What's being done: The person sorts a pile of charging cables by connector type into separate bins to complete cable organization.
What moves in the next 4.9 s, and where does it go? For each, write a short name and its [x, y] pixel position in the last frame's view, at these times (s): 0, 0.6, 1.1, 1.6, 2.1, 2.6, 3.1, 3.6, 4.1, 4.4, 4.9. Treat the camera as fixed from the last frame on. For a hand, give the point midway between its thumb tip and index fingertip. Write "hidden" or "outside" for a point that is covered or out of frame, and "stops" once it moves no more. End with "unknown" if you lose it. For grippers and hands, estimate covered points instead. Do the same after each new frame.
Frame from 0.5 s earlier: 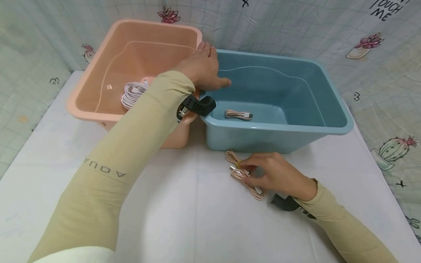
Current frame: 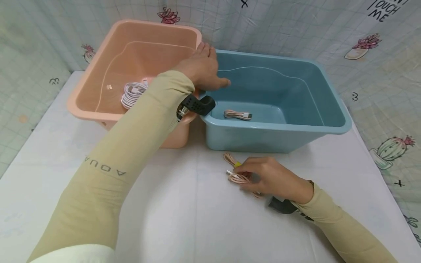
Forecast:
coiled pink charging cable: [243, 181] [240, 179] [237, 176] [242, 172] [251, 164] [265, 125] [268, 94] [266, 82] [261, 87] [261, 90] [258, 111]
right hand: [236, 182] [234, 181] [234, 179] [239, 176] [245, 169] [262, 127] [261, 88] [256, 75] [251, 80] [251, 83] [250, 89]

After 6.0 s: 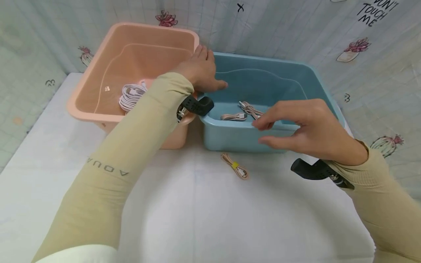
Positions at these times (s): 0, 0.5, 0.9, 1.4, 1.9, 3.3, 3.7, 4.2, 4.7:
right hand: [260, 136] [240, 183] [236, 193] [237, 201] [240, 207] [244, 185] [233, 171] [231, 172] [242, 170]

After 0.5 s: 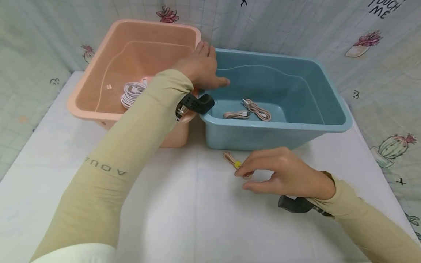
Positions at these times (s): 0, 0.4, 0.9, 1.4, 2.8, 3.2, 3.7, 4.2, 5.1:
pink charging cable with yellow tie: [237, 164] [237, 164] [237, 164] [237, 164] [237, 164] [236, 164] [234, 167] [243, 163] [258, 89]
right hand: [240, 184] [237, 193] [238, 201] [242, 207] [246, 185] [235, 170] [233, 172] [243, 170] [260, 97]

